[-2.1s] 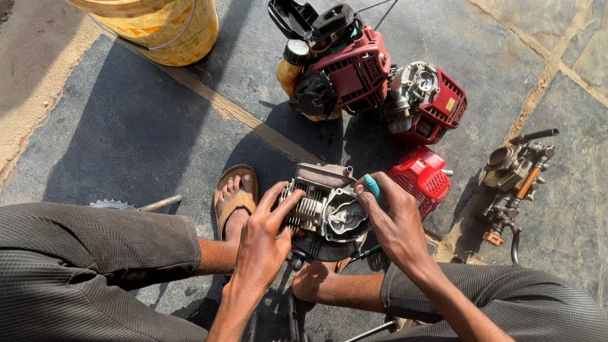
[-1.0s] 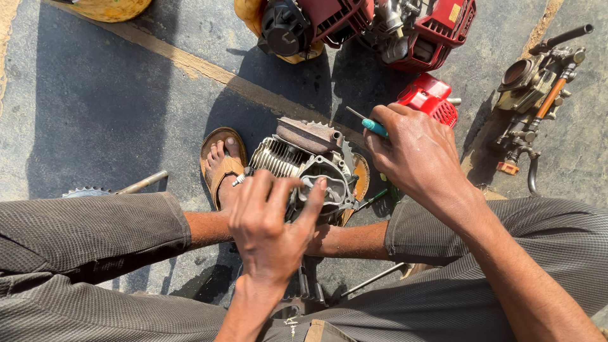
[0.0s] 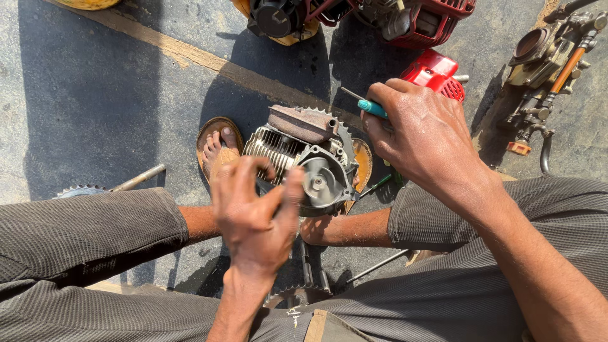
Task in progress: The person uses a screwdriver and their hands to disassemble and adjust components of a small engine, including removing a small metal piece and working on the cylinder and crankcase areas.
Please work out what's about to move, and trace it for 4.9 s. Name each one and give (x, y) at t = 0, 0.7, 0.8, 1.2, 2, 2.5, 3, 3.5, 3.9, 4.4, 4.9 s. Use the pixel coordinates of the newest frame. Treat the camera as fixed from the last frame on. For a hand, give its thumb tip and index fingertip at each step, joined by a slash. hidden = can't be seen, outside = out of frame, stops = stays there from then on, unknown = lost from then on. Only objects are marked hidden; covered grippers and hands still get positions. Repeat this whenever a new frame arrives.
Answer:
small engine block with finned cylinder and muffler: (299, 157) (299, 157) (299, 157) (299, 157) (299, 157) (299, 157) (299, 157) (299, 157) (299, 157) (300, 145) (289, 140)
teal-handled tool: (371, 107) (372, 107) (373, 106) (382, 107) (389, 98) outside (392, 201) hidden hidden hidden hidden
thin green-handled screwdriver: (375, 186) (375, 186) (375, 186) (375, 186) (375, 186) (375, 186) (375, 186) (378, 187) (381, 188) (387, 189) (349, 166)
small round metal starter pulley: (318, 183) (319, 186) (320, 186) (326, 182) (335, 175) (270, 184) hidden hidden hidden hidden (261, 103)
left hand: (306, 177)/(296, 184) (341, 207)/(329, 152) (340, 208)/(328, 154) (338, 211)/(292, 179) (337, 191)/(310, 148) (253, 151)/(253, 149) unknown
right hand: (369, 118)/(375, 104) (370, 116)/(380, 106) (370, 116)/(381, 106) (380, 116)/(391, 104) (393, 106)/(407, 97) (551, 139)/(562, 120) (391, 203)/(397, 195) (410, 169)/(414, 160) (437, 225)/(434, 207) (397, 202)/(372, 178) (376, 178)/(346, 158)

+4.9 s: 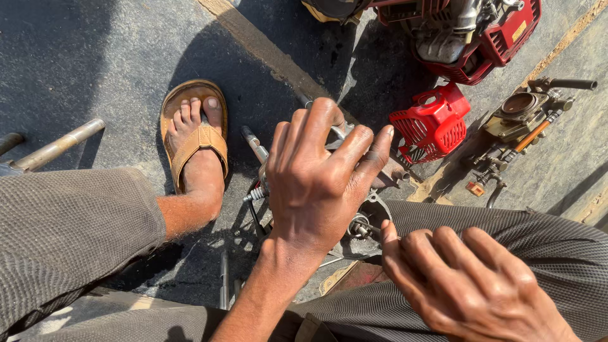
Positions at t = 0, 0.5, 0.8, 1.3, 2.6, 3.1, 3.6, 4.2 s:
small engine block with finned cylinder and muffler: (347, 201) (345, 210) (340, 215) (336, 220) (347, 231) (358, 234) (357, 228) (356, 226)
thin green-handled screwdriver: (378, 231) (384, 227) (388, 225) (394, 221) (387, 260) (381, 255) (400, 261) (375, 258)
small round metal starter pulley: (334, 138) (338, 130) (339, 127) (333, 127) (327, 131) (322, 133) (322, 131) (315, 130)
left hand: (386, 136)/(363, 137) (385, 131)/(366, 126) (378, 131)/(361, 125) (377, 125)/(360, 125) (376, 127)/(360, 134) (375, 127)/(359, 132) (375, 125)/(359, 131) (368, 123)/(356, 129)
right hand: (418, 267)/(392, 233) (423, 260)/(401, 233) (438, 234)/(398, 221) (408, 233)/(383, 210) (383, 268)/(396, 270) (396, 285)/(396, 274) (387, 265)/(397, 262) (369, 290)/(379, 274)

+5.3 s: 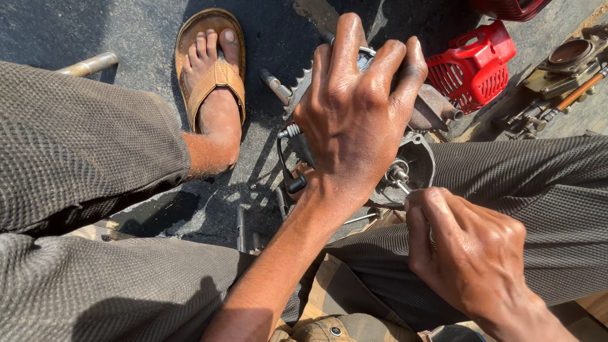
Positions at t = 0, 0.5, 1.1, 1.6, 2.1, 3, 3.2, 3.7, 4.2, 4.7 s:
small engine block with finned cylinder and muffler: (394, 147) (398, 148) (407, 145) (417, 137) (436, 93) (409, 121) (404, 140) (377, 149) (373, 141) (384, 144)
thin green-handled screwdriver: (407, 191) (412, 217) (381, 220) (415, 179) hidden hidden hidden hidden hidden (405, 191)
small round metal starter pulley: (365, 60) (362, 58) (356, 59) (313, 65) (312, 66) hidden hidden hidden hidden hidden
left hand: (419, 49)/(399, 59) (417, 47)/(400, 54) (417, 45)/(399, 58) (373, 29)/(358, 47) (357, 28)/(318, 66) (410, 50)/(382, 65) (418, 75)/(391, 67) (405, 49)/(379, 51) (398, 46)/(375, 49) (394, 48)/(374, 57)
right hand: (413, 208)/(420, 209) (401, 205)/(408, 210) (359, 218)/(376, 214) (326, 185)/(339, 185) (314, 175)/(351, 152) (454, 211)/(421, 180) (443, 199)/(450, 186) (455, 144)/(482, 156) (429, 201)/(425, 180) (402, 196)/(404, 179)

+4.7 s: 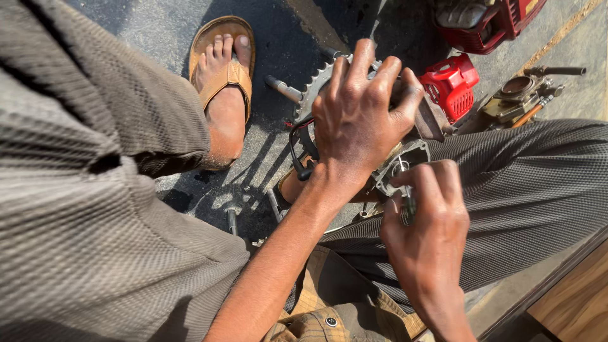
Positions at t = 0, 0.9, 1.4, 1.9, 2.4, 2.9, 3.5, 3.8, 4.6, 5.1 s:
small engine block with finned cylinder and muffler: (399, 144) (401, 141) (400, 139) (398, 139) (398, 140) (409, 146) (426, 155) (428, 158) (417, 166) (417, 164)
thin green-handled screwdriver: (408, 190) (408, 173) hidden hidden hidden (399, 180) (408, 188) (419, 186) hidden hidden
small round metal starter pulley: hidden hidden hidden hidden hidden (389, 99) (393, 107) stops
left hand: (410, 75)/(393, 79) (409, 73)/(395, 77) (411, 74)/(400, 67) (412, 74)/(403, 57) (407, 71)/(398, 67) (415, 83)/(404, 82) (429, 99)/(408, 103) (430, 103)/(409, 103) stops
right hand: (404, 195)/(408, 179) (432, 197)/(422, 177) (427, 198)/(410, 177) (439, 177)/(419, 161) (414, 190)/(402, 173) (353, 201)/(353, 197) (358, 194)/(363, 196) (371, 187)/(376, 192) (470, 129)/(465, 137) (464, 108)/(469, 97)

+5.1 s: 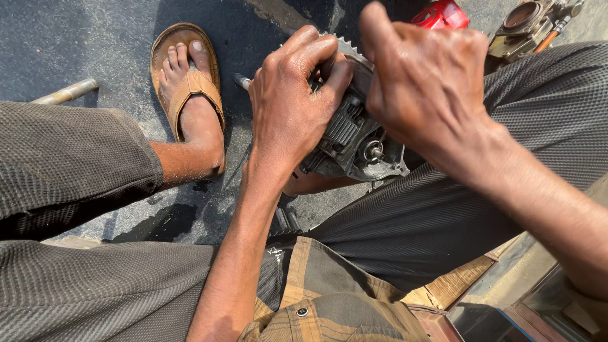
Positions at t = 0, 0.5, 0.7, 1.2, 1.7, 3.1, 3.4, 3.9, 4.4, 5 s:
small engine block with finned cylinder and muffler: (353, 131) (353, 131) (352, 131) (356, 134) (354, 145) (354, 164) (365, 160) (345, 160) stops
thin green-handled screwdriver: hidden hidden hidden (392, 147) (390, 168) (385, 207) (378, 208) (357, 221) (336, 225) (337, 235)
small round metal starter pulley: (316, 78) hidden hidden hidden hidden hidden (319, 120) hidden hidden hidden
left hand: (347, 62)/(331, 66) (349, 61)/(332, 60) (349, 60)/(332, 61) (350, 64)/(333, 73) (349, 72)/(337, 76) (366, 84)/(354, 88) (357, 113)/(340, 128) (328, 170)/(320, 179) (324, 173)/(313, 184) (319, 163)/(312, 182)
right hand: (382, 50)/(380, 36) (370, 89)/(389, 65) (364, 90)/(383, 68) (385, 96)/(426, 62) (393, 142)/(421, 113) (392, 215)/(400, 202) (386, 218)/(401, 214) (361, 230)/(369, 237) (340, 235)/(333, 262) (339, 244)/(324, 259)

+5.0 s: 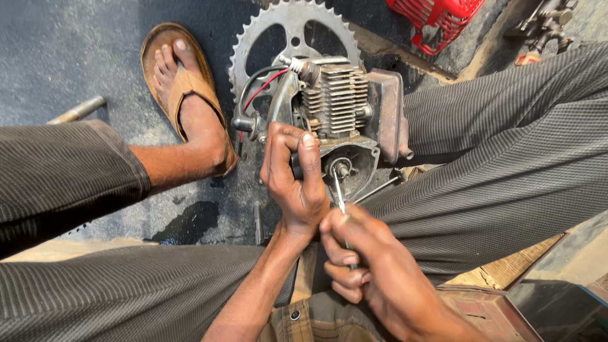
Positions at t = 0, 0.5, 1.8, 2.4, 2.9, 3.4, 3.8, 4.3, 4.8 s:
small engine block with finned cylinder and muffler: (337, 126) (338, 128) (328, 120) (328, 121) (339, 127) (341, 123) (343, 126) (349, 128) (348, 144)
thin green-handled screwdriver: (342, 209) (410, 205) hidden (370, 180) (361, 194) (360, 178) (353, 182) (356, 180) (353, 184)
small round metal starter pulley: hidden (300, 167) hidden hidden (299, 161) (298, 157) (298, 163) (300, 162) (330, 71)
left hand: (305, 136)/(304, 157) (314, 135)/(309, 157) (320, 133)/(310, 155) (313, 131)/(306, 154) (314, 128)/(306, 154) (319, 124)/(309, 148) (317, 126)/(308, 151) (320, 128)/(308, 155) (351, 45)/(326, 42)
right hand: (344, 218)/(331, 235) (418, 231)/(409, 192) (404, 174)/(385, 146) (366, 183)/(381, 181) (366, 205)/(381, 200) (365, 192)/(370, 200) (367, 186)/(367, 215) (369, 186)/(367, 213) (364, 188)/(365, 202)

